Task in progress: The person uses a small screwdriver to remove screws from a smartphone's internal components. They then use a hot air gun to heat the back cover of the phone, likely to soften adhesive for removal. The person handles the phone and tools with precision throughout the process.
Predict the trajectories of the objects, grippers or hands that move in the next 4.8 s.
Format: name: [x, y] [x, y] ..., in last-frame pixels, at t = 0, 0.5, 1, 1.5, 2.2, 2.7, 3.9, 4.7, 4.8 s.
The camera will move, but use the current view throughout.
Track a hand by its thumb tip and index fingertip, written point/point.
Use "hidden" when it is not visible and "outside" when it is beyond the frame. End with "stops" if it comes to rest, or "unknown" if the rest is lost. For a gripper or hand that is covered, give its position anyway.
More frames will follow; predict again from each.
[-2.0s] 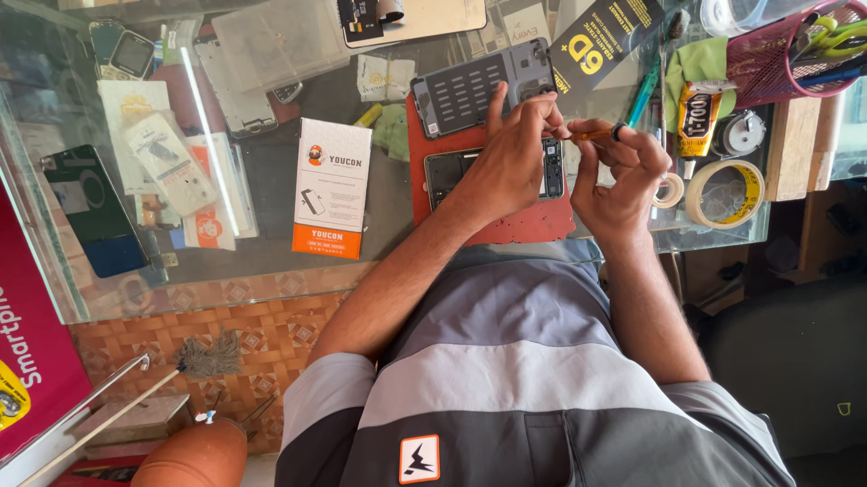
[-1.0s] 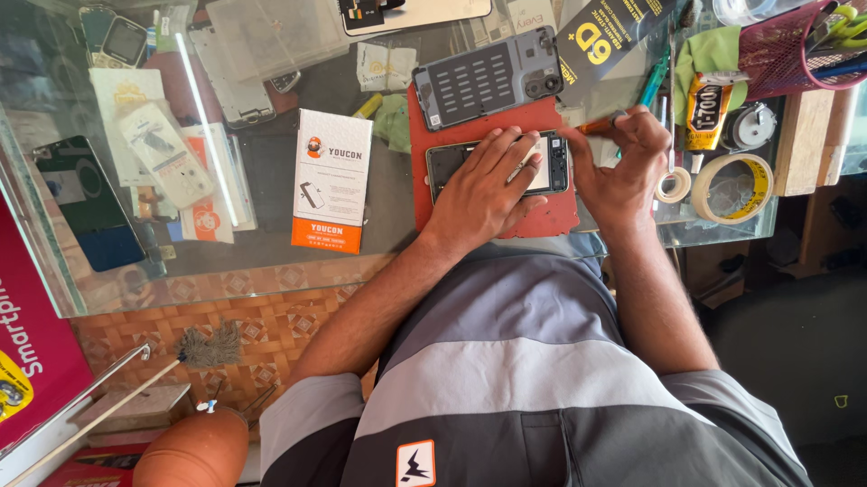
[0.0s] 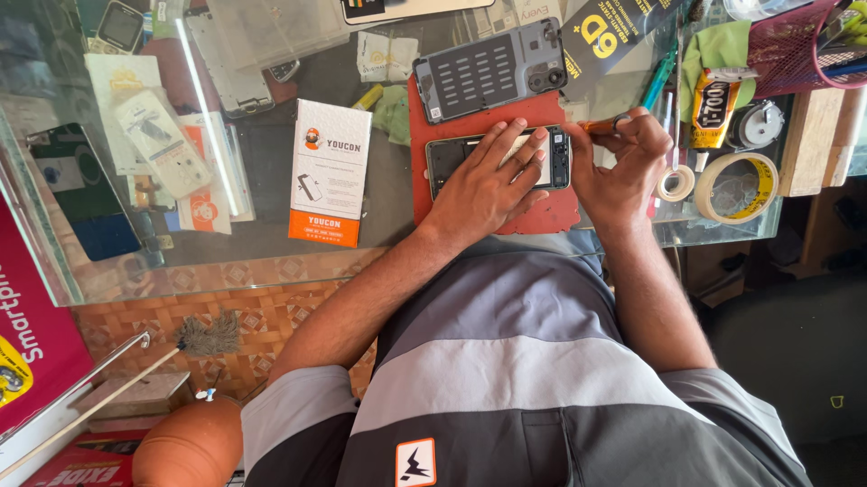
orange precision screwdriver: [601, 126] [627, 122] [675, 147] [641, 160] [488, 227] [485, 226] [457, 198] [448, 210] [451, 208]
grey phone back cover: [489, 70] [489, 70] [498, 74] [493, 82] [471, 78] [471, 78] [471, 78] [471, 78] [482, 76]
left hand: [542, 195]/[536, 156] [506, 144]/[508, 126] [469, 99]/[470, 106] [468, 108]/[467, 102] [444, 220]/[396, 203] [447, 223]/[402, 209] [408, 215]/[383, 196] [447, 116]/[445, 104] [470, 120]/[464, 112]
right hand: [571, 125]/[629, 116] [596, 123]/[663, 125] [639, 147]/[723, 149] [608, 165]/[685, 164] [472, 228]/[521, 228] [467, 229]/[518, 234] [459, 204]/[474, 198] [447, 221]/[460, 213] [437, 211]/[466, 216]

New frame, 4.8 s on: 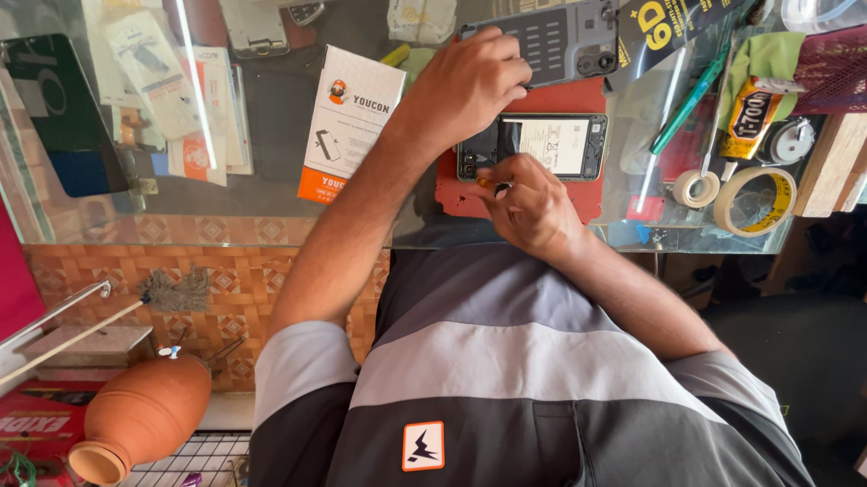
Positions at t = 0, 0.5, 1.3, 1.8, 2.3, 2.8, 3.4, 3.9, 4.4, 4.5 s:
orange precision screwdriver: [492, 183] [492, 192] [484, 181] [490, 174] [518, 186] [506, 218] [494, 226] [499, 166] [508, 115] [506, 114]
left hand: [521, 93]/[516, 84] [528, 76]/[517, 80] [445, 124]/[426, 117] [443, 173]/[420, 164] [465, 190]/[441, 180] [472, 200]/[446, 191] [468, 205]/[445, 194] [474, 157]/[445, 146] [461, 149]/[448, 118] [458, 152]/[446, 118]
right hand: [473, 184]/[509, 192] [494, 192]/[506, 195] [495, 189]/[503, 191] [470, 176]/[504, 184] [495, 190]/[564, 180] [485, 213]/[530, 221] [487, 221]/[503, 229] [487, 161]/[515, 171] [504, 124]/[535, 117] [502, 123]/[536, 114]

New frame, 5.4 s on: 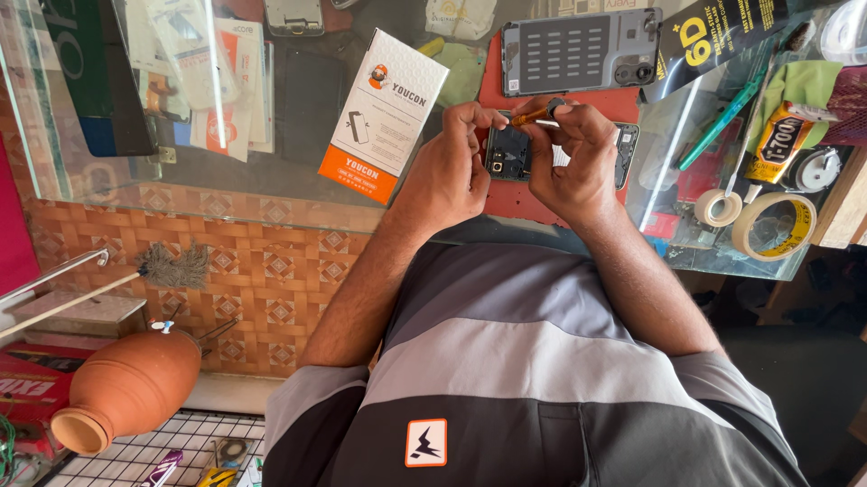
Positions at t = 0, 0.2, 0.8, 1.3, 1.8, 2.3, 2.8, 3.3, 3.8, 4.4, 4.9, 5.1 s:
orange precision screwdriver: [534, 115] [532, 116] [519, 118] [511, 124] [504, 127] [517, 125] [514, 130] [519, 124] [536, 119] [561, 198] [553, 199] [551, 204]
left hand: [478, 164]/[481, 120] [478, 166]/[481, 120] [473, 166]/[475, 128] [469, 165]/[469, 130] [214, 75]/[207, 67] [202, 61]/[198, 51] [233, 38]/[221, 39] [457, 166]/[471, 176] [468, 169]/[450, 149] [500, 187]/[471, 163] stops
right hand: [532, 125]/[563, 107] [532, 127]/[560, 109] [523, 132]/[545, 115] [510, 123]/[549, 106] [506, 140]/[526, 127] [497, 127]/[531, 113] [508, 130]/[529, 118] [516, 127]/[538, 117] [520, 126]/[565, 111] [534, 194]/[615, 202] [525, 196]/[601, 203] [524, 199]/[596, 216]

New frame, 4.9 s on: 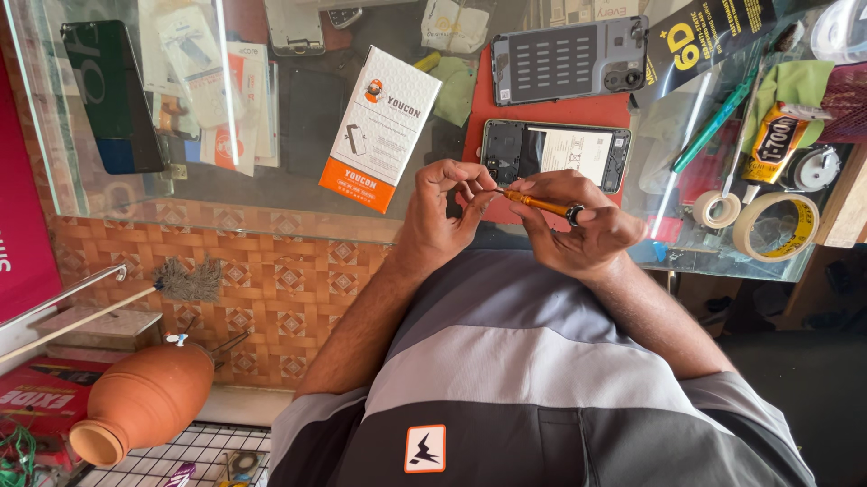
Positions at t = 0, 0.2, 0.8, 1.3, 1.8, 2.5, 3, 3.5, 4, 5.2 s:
orange precision screwdriver: [540, 204] [537, 209] [510, 157] [510, 156] [507, 156] [509, 148] [499, 165] [508, 179] [686, 86] [727, 99]
grey phone back cover: [569, 61] [569, 61] [569, 61] [569, 61] [569, 61] [569, 61] [569, 61] [569, 61] [577, 62] [633, 75]
left hand: [491, 193]/[463, 170] [491, 193]/[463, 171] [484, 171]/[456, 139] [476, 174]/[462, 142] [475, 173]/[458, 144] [494, 196]/[466, 122] [490, 196]/[467, 125] [483, 198]/[480, 121] [548, 106]/[552, 92] [387, 97]/[379, 95]
right hand: [515, 202]/[584, 207] [513, 205]/[579, 220] [511, 162]/[526, 155] [511, 165]/[526, 149] [512, 164]/[524, 152] [491, 166]/[526, 142] [474, 169]/[505, 162] [493, 165]/[504, 167] [662, 91]/[689, 77] [691, 72]/[711, 69]

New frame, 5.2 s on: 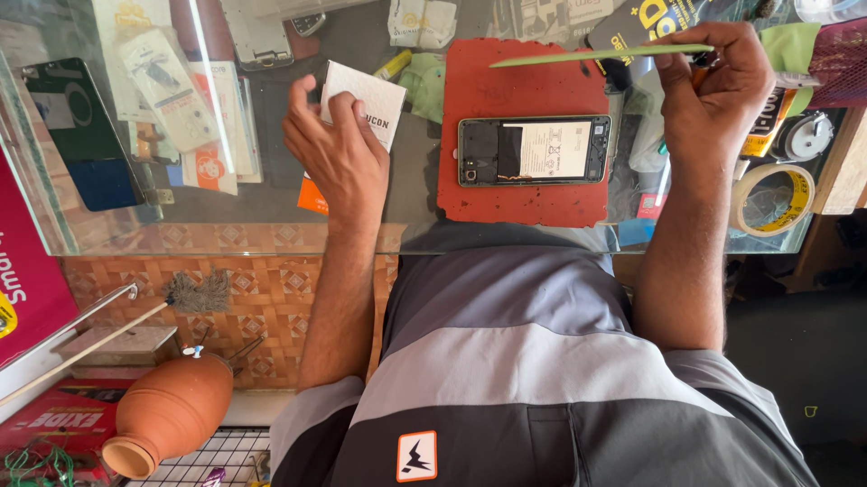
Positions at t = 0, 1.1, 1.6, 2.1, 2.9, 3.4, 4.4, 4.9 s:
orange precision screwdriver: [704, 70] [639, 77] [698, 89] [584, 230] [580, 246] [560, 244] [483, 169] [475, 172]
grey phone back cover: [603, 55] [549, 55] [521, 55] stops
white and orange YOUCON box: [355, 129] [326, 160] [315, 158] stops
left hand: [355, 101]/[347, 100] [351, 85]/[342, 84] [456, 155]/[457, 152] [517, 216]/[501, 210] [522, 228]/[499, 220] [509, 216]/[496, 212] [439, 195]/[464, 165] [439, 195]/[459, 168]
right hand: [665, 45]/[685, 41] [608, 72]/[614, 63] [683, 92]/[688, 82] [562, 226]/[629, 237] [554, 246]/[576, 231] [531, 237]/[583, 242] [491, 177]/[502, 164] [489, 177]/[487, 161]

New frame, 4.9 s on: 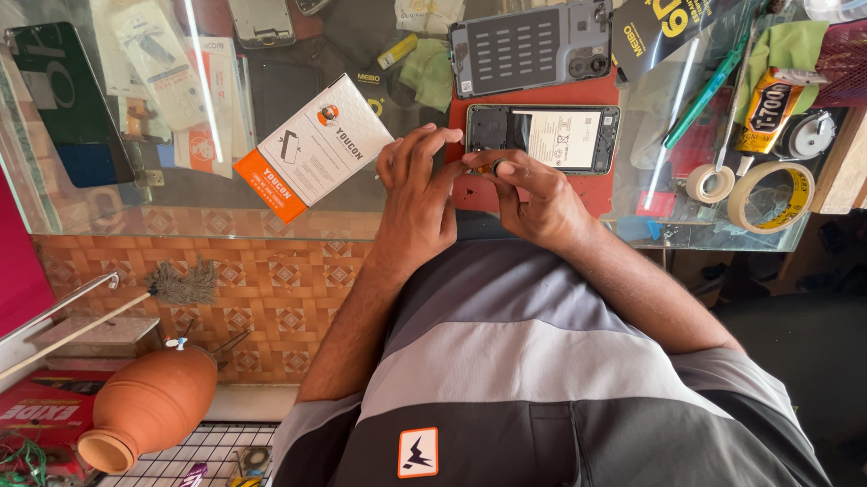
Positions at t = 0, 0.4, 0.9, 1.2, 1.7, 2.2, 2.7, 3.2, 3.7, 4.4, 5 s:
orange precision screwdriver: [486, 168] [482, 163] [478, 176] [477, 174] [481, 170] [476, 167] [616, 77] [679, 83] hidden hidden hidden
grey phone back cover: [530, 47] [530, 47] [530, 47] [530, 47] [530, 47] [530, 47] [530, 47] [530, 47] [504, 17] outside [17, 134]
left hand: [444, 192]/[466, 164] [482, 175]/[453, 109] [475, 170]/[449, 111] [484, 171]/[446, 111] [484, 171]/[456, 108] [476, 170]/[455, 102] [478, 167]/[451, 111] [450, 149]/[426, 110] [287, 262]/[271, 247] [110, 294]/[93, 267] outside
right hand: [496, 174]/[498, 158] [463, 173]/[501, 149] [486, 185]/[491, 182] [472, 184]/[481, 166] [478, 181]/[484, 174] [478, 190]/[487, 186] [596, 109]/[616, 63] [570, 137]/[582, 105] [476, 70]/outside [410, 29]/outside [49, 191]/[69, 205]

